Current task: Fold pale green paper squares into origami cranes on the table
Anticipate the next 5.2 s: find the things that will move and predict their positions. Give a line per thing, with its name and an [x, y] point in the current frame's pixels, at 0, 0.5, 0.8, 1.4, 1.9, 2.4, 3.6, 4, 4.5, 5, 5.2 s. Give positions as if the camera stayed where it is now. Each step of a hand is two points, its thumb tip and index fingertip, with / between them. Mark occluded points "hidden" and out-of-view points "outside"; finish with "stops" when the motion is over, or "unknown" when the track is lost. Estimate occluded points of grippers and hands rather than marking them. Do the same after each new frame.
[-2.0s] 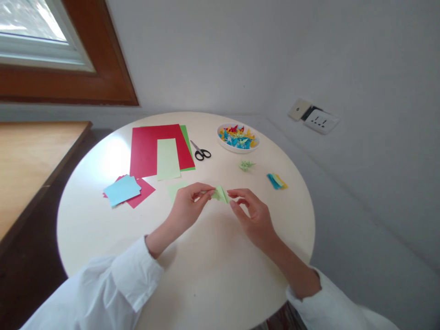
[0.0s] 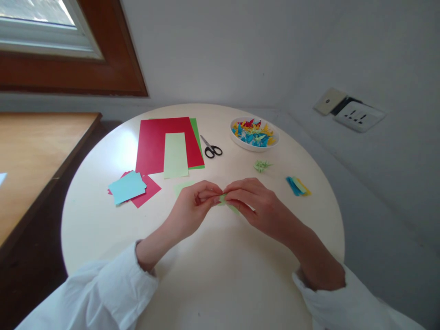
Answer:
partly folded pale green origami paper: [223, 199] [223, 198] [224, 198] [221, 194] [219, 192] [223, 188] [217, 191] [216, 192] [215, 189] [212, 185] [210, 187]
left hand: [223, 197]/[222, 196] [225, 197]/[224, 191] [227, 198]/[226, 191] [225, 196]/[220, 191] [227, 196]/[221, 190] [220, 190]/[212, 184] [212, 185]/[216, 187] [211, 185]/[215, 187] [215, 185]/[217, 184] [208, 180]/[207, 181] [207, 179]/[206, 179]
right hand: [230, 200]/[223, 206] [230, 197]/[222, 204] [232, 197]/[224, 203] [227, 197]/[221, 202] [230, 192]/[224, 200] [226, 184]/[224, 188] [221, 185]/[218, 190] [221, 185]/[216, 190] [221, 184]/[216, 190] [218, 182]/[220, 173] [215, 183]/[218, 182]

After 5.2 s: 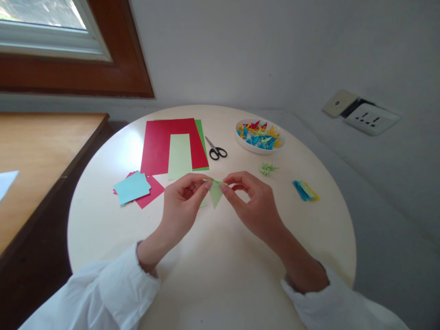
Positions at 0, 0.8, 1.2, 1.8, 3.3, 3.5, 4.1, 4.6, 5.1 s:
partly folded pale green origami paper: [216, 190] [220, 182] [220, 185] [214, 179] [216, 184] [218, 184] [219, 185] stops
left hand: [212, 182]/[212, 181] [220, 189]/[213, 174] [218, 185]/[216, 184] [214, 182]/[206, 180] [221, 187]/[214, 186] [221, 188]/[213, 184] [222, 189]/[217, 184] [219, 188]/[215, 185] [218, 186]/[216, 182]
right hand: [221, 186]/[224, 185] [225, 188]/[223, 188] [228, 186]/[227, 188] [213, 196]/[216, 188] [220, 189]/[212, 186] [220, 187]/[215, 183] [222, 188]/[215, 187] [226, 188]/[212, 185] [223, 189]/[208, 181]

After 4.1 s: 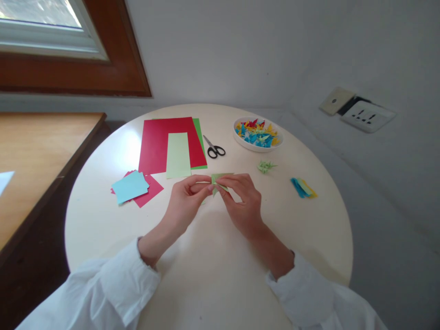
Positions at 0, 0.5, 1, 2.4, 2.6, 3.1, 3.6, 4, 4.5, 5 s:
left hand: [220, 186]/[215, 181] [217, 185]/[213, 183] [215, 184]/[214, 180] [209, 188]/[214, 183] [213, 189]/[215, 186] [218, 191]/[216, 194] [222, 191]/[218, 190] [221, 189]/[215, 190] [220, 188]/[218, 193] [221, 190]/[216, 194]
right hand: [219, 185]/[213, 184] [224, 185]/[209, 182] [221, 186]/[206, 178] [220, 184]/[217, 181] [220, 185]/[217, 185] [219, 194]/[226, 196] [220, 190]/[219, 190] [218, 190]/[218, 190] [216, 193]/[216, 193] [217, 197]/[220, 198]

